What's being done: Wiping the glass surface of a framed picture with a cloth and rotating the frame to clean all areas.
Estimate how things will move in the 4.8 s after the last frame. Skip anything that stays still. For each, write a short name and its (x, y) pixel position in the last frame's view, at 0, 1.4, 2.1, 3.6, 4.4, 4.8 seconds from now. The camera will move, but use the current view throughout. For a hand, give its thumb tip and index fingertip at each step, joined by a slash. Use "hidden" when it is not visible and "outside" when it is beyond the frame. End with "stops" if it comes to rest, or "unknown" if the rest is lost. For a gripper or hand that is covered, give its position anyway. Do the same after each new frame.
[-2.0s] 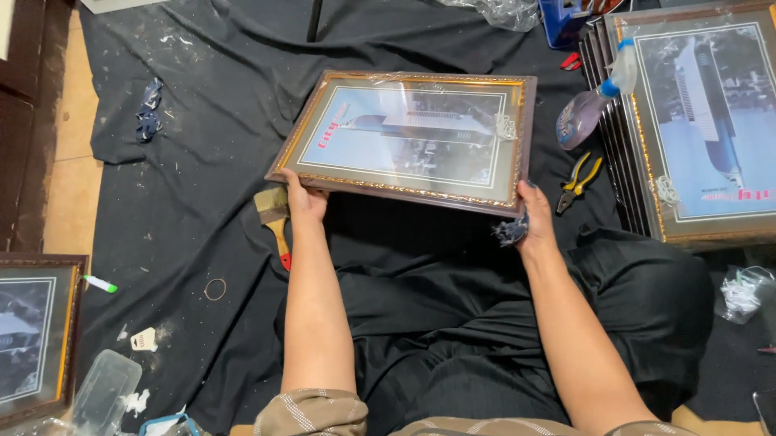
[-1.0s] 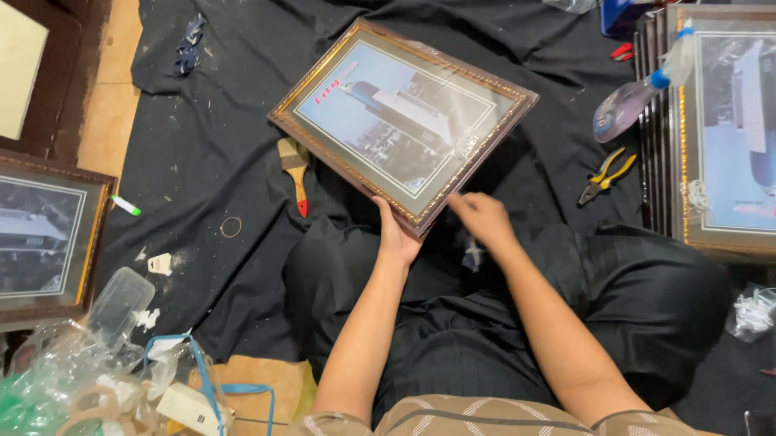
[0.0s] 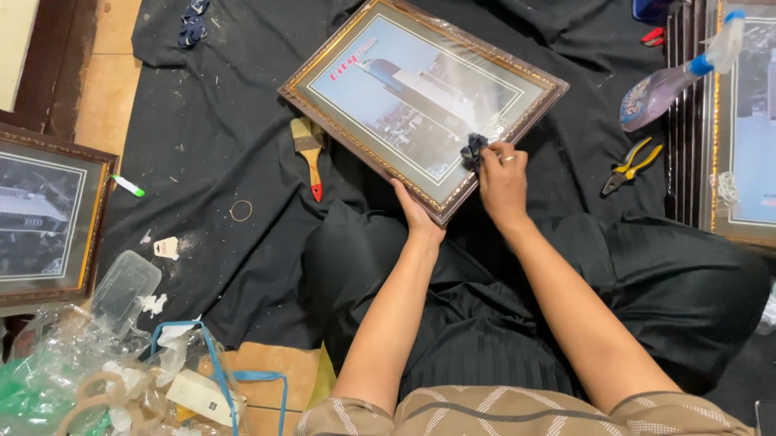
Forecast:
dark blue checked cloth: (474, 150) (517, 103) (527, 93) (537, 83) (441, 172) (547, 77)
right hand: (483, 163)/(483, 155) (523, 122)/(522, 106) (531, 110)/(533, 98) (546, 103)/(544, 89) (455, 191)/(447, 175) (552, 94)/(553, 83)

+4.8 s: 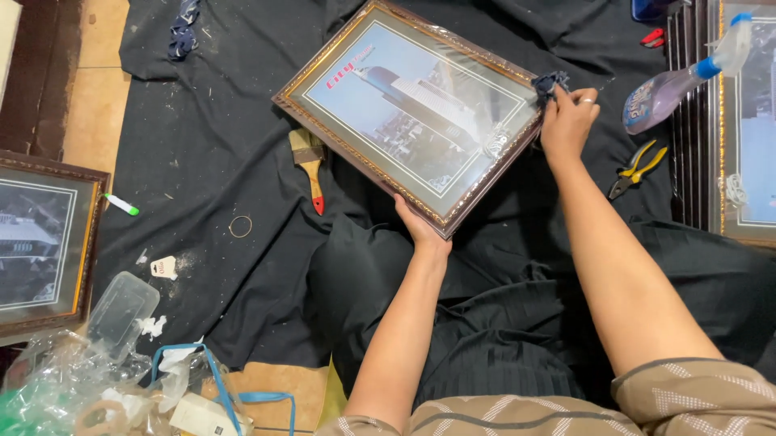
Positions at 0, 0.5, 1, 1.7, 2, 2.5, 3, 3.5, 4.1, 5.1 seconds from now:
dark blue checked cloth: (549, 86) (452, 193) (457, 185) (467, 175) (518, 119) (519, 113) (516, 122) (547, 92) (429, 216) (567, 90)
left hand: (393, 193)/(414, 184) (394, 189)/(413, 181) (394, 194)/(415, 186) (389, 191)/(411, 181) (390, 191)/(410, 179) (390, 191)/(411, 180) (391, 192)/(415, 181) (392, 191)/(413, 180) (396, 199)/(415, 193) (400, 187)/(395, 185)
right hand: (554, 103)/(555, 92) (460, 211)/(456, 195) (465, 204)/(462, 188) (474, 193)/(473, 178) (523, 140)/(525, 125) (525, 130)/(525, 118) (519, 140)/(521, 125) (539, 109)/(546, 94) (439, 235)/(433, 216) (553, 76)/(566, 80)

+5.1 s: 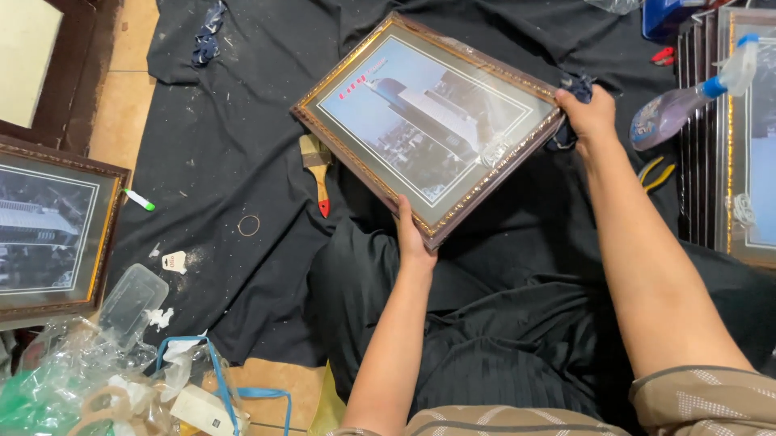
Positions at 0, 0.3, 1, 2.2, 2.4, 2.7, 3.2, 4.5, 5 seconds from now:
gold-edged framed city tower picture: (427, 125) (448, 120) (516, 119) (444, 117) (463, 121) (505, 126) (486, 125) (487, 122) (486, 118)
dark blue checked cloth: (572, 103) (604, 114) (619, 219) (505, 224) (531, 207) (548, 204) (526, 214) (419, 224) (428, 211)
left hand: (400, 191)/(397, 190) (399, 202)/(400, 189) (427, 153)/(434, 148) (446, 205)/(450, 201) (441, 215)/(442, 203) (451, 219)/(454, 204) (381, 183)/(415, 172) (395, 187)/(419, 181) (394, 187)/(420, 182)
right hand: (559, 90)/(571, 93) (588, 99)/(604, 100) (632, 187)/(648, 196) (513, 196)/(515, 202) (557, 177)/(550, 184) (596, 171)/(568, 162) (541, 184)/(538, 183) (436, 234)/(423, 223) (444, 229)/(430, 213)

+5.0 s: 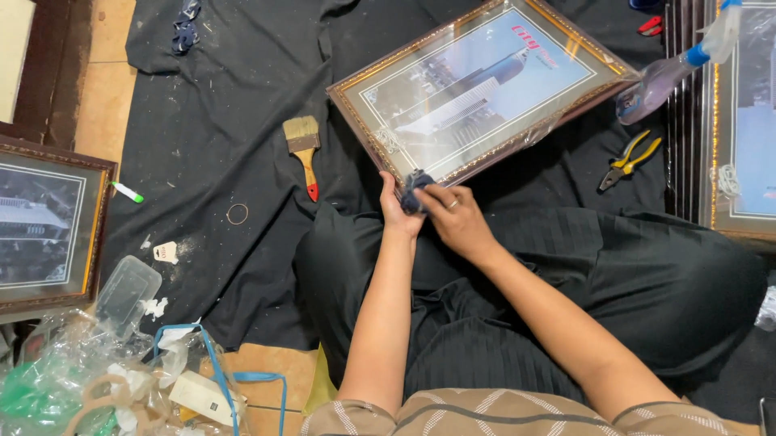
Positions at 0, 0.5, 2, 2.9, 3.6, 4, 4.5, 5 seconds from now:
dark blue checked cloth: (416, 191) (436, 179) (510, 137) (544, 119) (523, 139) (522, 141) (508, 141) (546, 120)
left hand: (383, 169)/(410, 163) (387, 162)/(410, 154) stops
right hand: (433, 209)/(418, 193) (445, 201)/(434, 181) (522, 159)/(512, 140) (553, 139)/(549, 118) (523, 164)/(527, 137) (523, 160)/(523, 145) (520, 153)/(518, 143) (555, 137)/(557, 118)

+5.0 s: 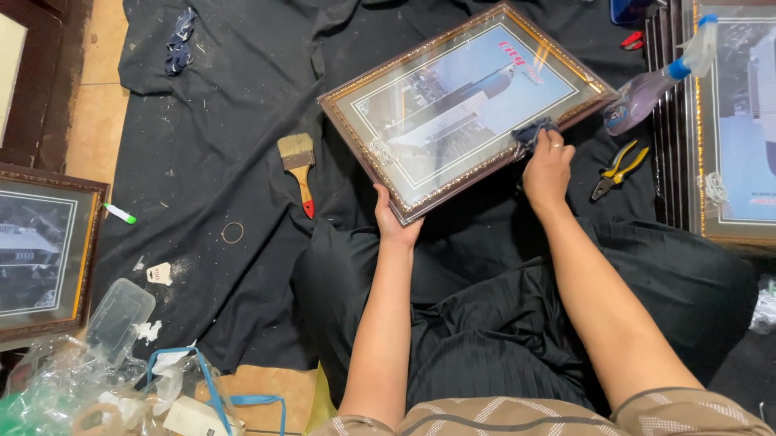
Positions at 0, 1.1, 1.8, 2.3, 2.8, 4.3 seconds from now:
dark blue checked cloth: (532, 134) (448, 188) (406, 210) (406, 210) (472, 161) (521, 128)
left hand: (375, 176)/(397, 166) (373, 181)/(394, 171) (377, 183)/(405, 178) (366, 186)/(418, 189) (379, 177)/(402, 166) (379, 179)/(396, 169)
right hand: (541, 151)/(543, 133) (458, 207)/(445, 191) (418, 223)/(400, 210) (405, 228)/(398, 213) (494, 174)/(480, 158) (534, 150)/(536, 122)

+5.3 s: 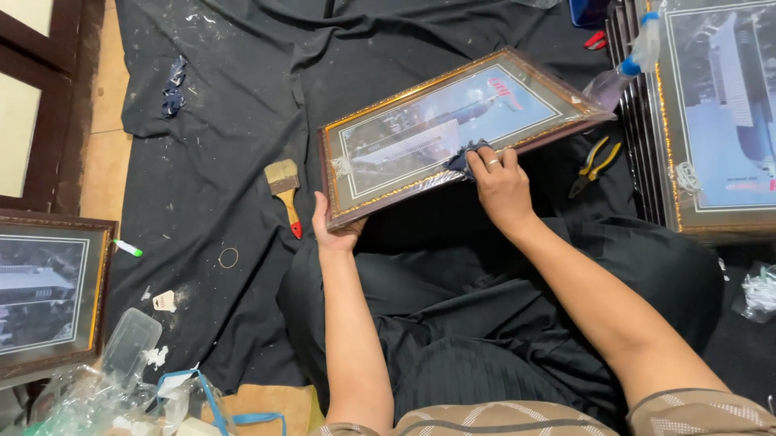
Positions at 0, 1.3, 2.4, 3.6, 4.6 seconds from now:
gold-edged framed city tower picture: (451, 136) (411, 148) (413, 148) (410, 144) (404, 147)
dark blue checked cloth: (467, 159) (452, 190) (522, 182) (470, 188) (529, 164)
left hand: (315, 188)/(343, 180) (376, 191)/(418, 201) (373, 195)/(413, 200) (374, 191)/(414, 198) (367, 191)/(405, 198)
right hand: (480, 168)/(471, 156) (470, 214)/(458, 190) (534, 193)/(529, 183) (477, 203)/(471, 189) (544, 178)/(541, 161)

